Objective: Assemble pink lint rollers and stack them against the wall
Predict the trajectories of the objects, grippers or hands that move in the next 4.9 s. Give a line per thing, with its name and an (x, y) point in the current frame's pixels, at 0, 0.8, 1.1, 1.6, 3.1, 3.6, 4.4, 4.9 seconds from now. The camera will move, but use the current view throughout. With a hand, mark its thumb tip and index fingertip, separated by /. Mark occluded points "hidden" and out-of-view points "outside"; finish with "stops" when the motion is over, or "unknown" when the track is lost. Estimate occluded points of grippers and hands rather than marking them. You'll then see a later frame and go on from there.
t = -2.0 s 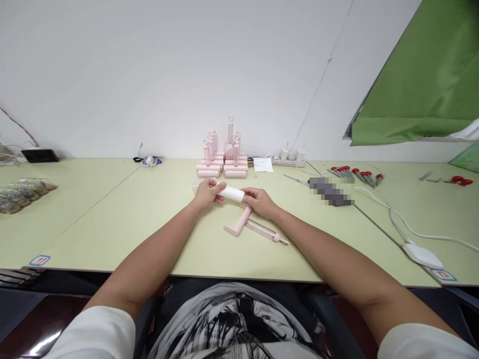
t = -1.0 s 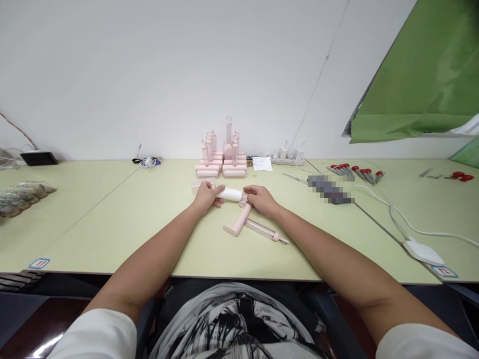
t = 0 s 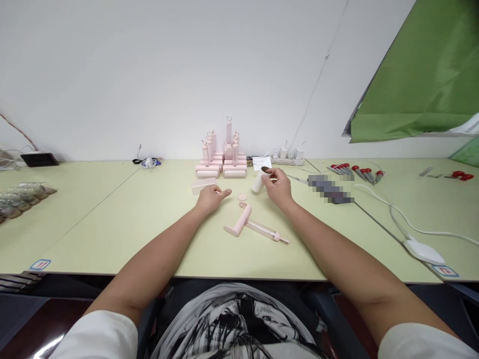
white adhesive roll: (259, 182) (266, 182) (269, 178) (269, 178) (269, 178) (269, 178) (269, 178) (265, 180)
clear roller cover: (201, 188) (201, 188) (201, 188) (208, 186) (243, 187) (240, 185) (246, 184) (246, 184)
round pink end cap: hidden (227, 199) (233, 200) hidden (237, 198) stops
left hand: (230, 191)/(220, 197) (231, 203)/(230, 195) (228, 200)/(232, 197) (204, 192)/(200, 179) (232, 201)/(236, 198) (236, 198)/(235, 196) stops
right hand: (264, 176)/(265, 174) (269, 177)/(268, 172) (246, 191)/(242, 184) (236, 207)/(236, 206) (254, 192)/(242, 184) (247, 195)/(241, 187) (266, 184)/(260, 181) (262, 185)/(257, 181)

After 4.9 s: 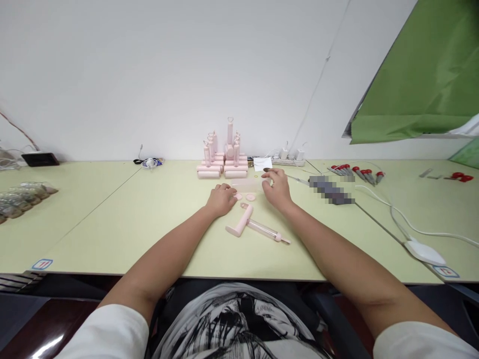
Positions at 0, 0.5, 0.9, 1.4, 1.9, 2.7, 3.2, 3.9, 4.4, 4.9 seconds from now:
pink roller frame: (242, 220) (242, 220) (243, 213) (231, 193) (237, 195) (235, 199) (237, 200) (235, 189) (241, 194) (250, 196)
translucent pink handle tube: (262, 229) (262, 229) (257, 227) (241, 198) (244, 201) (245, 202) (247, 203) (248, 197) (234, 223) (233, 222)
left hand: (236, 197)/(236, 192) (244, 200)/(235, 206) (246, 214)/(237, 215) (232, 185)/(230, 185) (239, 197)/(241, 196) (241, 197)/(242, 199) (241, 201)/(239, 205) (233, 191)/(228, 190) (232, 192)/(233, 193) (242, 195)/(242, 198)
right hand: (264, 184)/(259, 180) (253, 196)/(246, 195) (250, 190)/(248, 193) (247, 206)/(249, 205) (250, 207)/(251, 206) (250, 209)/(244, 210) (251, 209)/(253, 210) (251, 203)/(247, 201) (242, 226)/(235, 225) (240, 227)/(231, 223)

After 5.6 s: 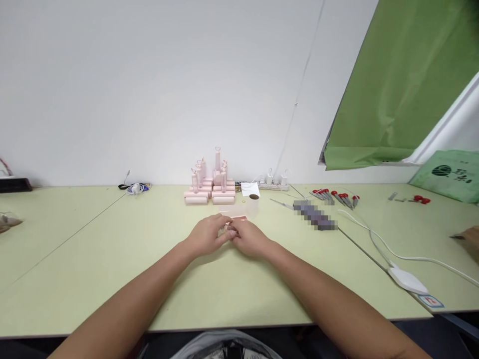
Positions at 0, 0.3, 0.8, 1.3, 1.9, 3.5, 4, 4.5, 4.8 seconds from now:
translucent pink handle tube: (228, 233) (222, 222) (210, 204) (213, 209) (223, 221) (224, 247) (229, 231) (232, 226) (223, 226)
pink handle cap with loop: hidden hidden (227, 201) (230, 206) (239, 222) hidden (233, 232) (237, 225) (254, 206)
left hand: (232, 230)/(232, 227) (216, 223)/(217, 220) (204, 207)/(202, 207) (209, 210)/(206, 211) (219, 225)/(217, 223) unknown
right hand: (231, 237)/(228, 237) (230, 228)/(232, 230) (234, 233)/(228, 235) (231, 235)/(224, 231) (233, 215)/(239, 221) (227, 241)/(219, 245) (232, 220)/(230, 220) (236, 217)/(234, 218) (254, 198)/(259, 198)

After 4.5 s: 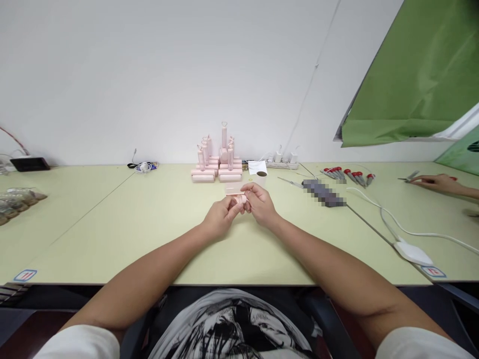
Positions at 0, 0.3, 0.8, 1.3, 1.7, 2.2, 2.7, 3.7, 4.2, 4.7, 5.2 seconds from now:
translucent pink handle tube: (238, 200) (229, 201) (227, 202) (231, 206) (239, 194) (260, 187) stops
pink handle cap with loop: (244, 199) (261, 181) (264, 195) stops
left hand: (242, 206)/(240, 211) (233, 199)/(231, 202) (231, 198)/(230, 202) (229, 191)/(225, 196) (236, 197)/(230, 196) (238, 210)/(236, 214) (237, 212)/(236, 216) (238, 211)/(235, 217) (240, 213)/(238, 217) (245, 217)/(244, 221) (245, 222)/(245, 227)
right hand: (243, 192)/(240, 193) (262, 174)/(266, 174) (264, 195)/(265, 196) (262, 185)/(264, 181) (244, 192)/(245, 187) (262, 181)/(264, 180) (258, 188)/(259, 184) (260, 189)/(260, 187) (251, 164)/(248, 165) (224, 133)/(225, 127) (214, 137)/(218, 132)

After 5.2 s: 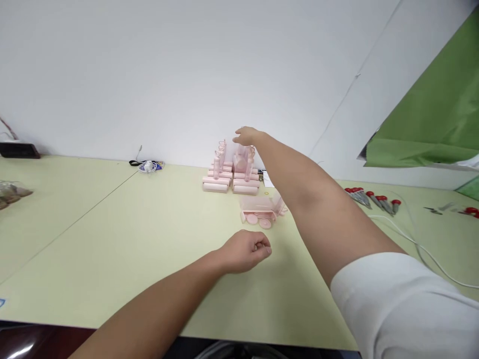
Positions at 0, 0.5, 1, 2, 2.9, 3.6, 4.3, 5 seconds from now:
pink lint roller with handle: (241, 158) (244, 132) (266, 197) (303, 207) (281, 222) (273, 222) (249, 240) (246, 256)
clear roller cover: hidden hidden (254, 218) (228, 193) (222, 202) (230, 206) (231, 213) (231, 213)
white adhesive roll: hidden hidden hidden (279, 202) (262, 227) (254, 225) (248, 219) (251, 233)
left hand: (270, 250)/(268, 254) (264, 230)/(258, 237) (244, 200)/(255, 203) (229, 199)/(218, 190) (211, 209)/(219, 192) (226, 195)/(222, 185) (246, 223)/(245, 219) (249, 240)/(249, 233)
right hand: (231, 141)/(235, 135) (241, 109)/(241, 102) (290, 172)/(290, 158) (314, 199)/(306, 203) (285, 211)/(282, 214) (281, 215)/(274, 212) (271, 223)/(267, 212) (263, 238)/(265, 230)

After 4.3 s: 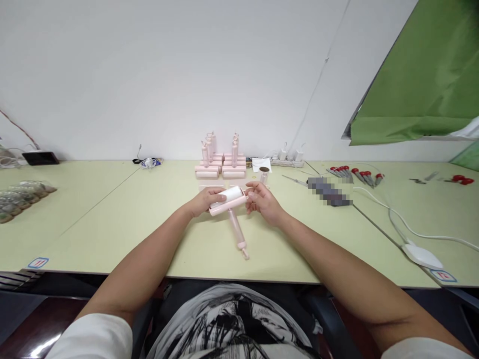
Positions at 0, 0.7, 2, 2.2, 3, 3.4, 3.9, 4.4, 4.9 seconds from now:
pink lint roller with handle: (231, 212) (229, 225) (233, 228) (233, 229) (231, 234) (231, 233) (233, 229) (240, 229) (239, 233)
white adhesive roll: (230, 195) (233, 207) (234, 209) (234, 208) (233, 212) (233, 210) (233, 206) (234, 202) (226, 202)
left hand: (227, 198)/(230, 197) (230, 211)/(233, 209) (238, 213)/(241, 209) (240, 212)/(243, 208) (245, 222)/(242, 212) (244, 218)/(245, 211) (243, 210)/(245, 206) (242, 200)/(238, 195) (234, 195)/(223, 189)
right hand: (246, 195)/(246, 189) (242, 210)/(245, 204) (240, 209)/(242, 207) (237, 211)/(245, 206) (235, 215)/(243, 209) (238, 213)/(246, 207) (238, 210)/(248, 204) (242, 210)/(244, 205) (244, 214)/(239, 210)

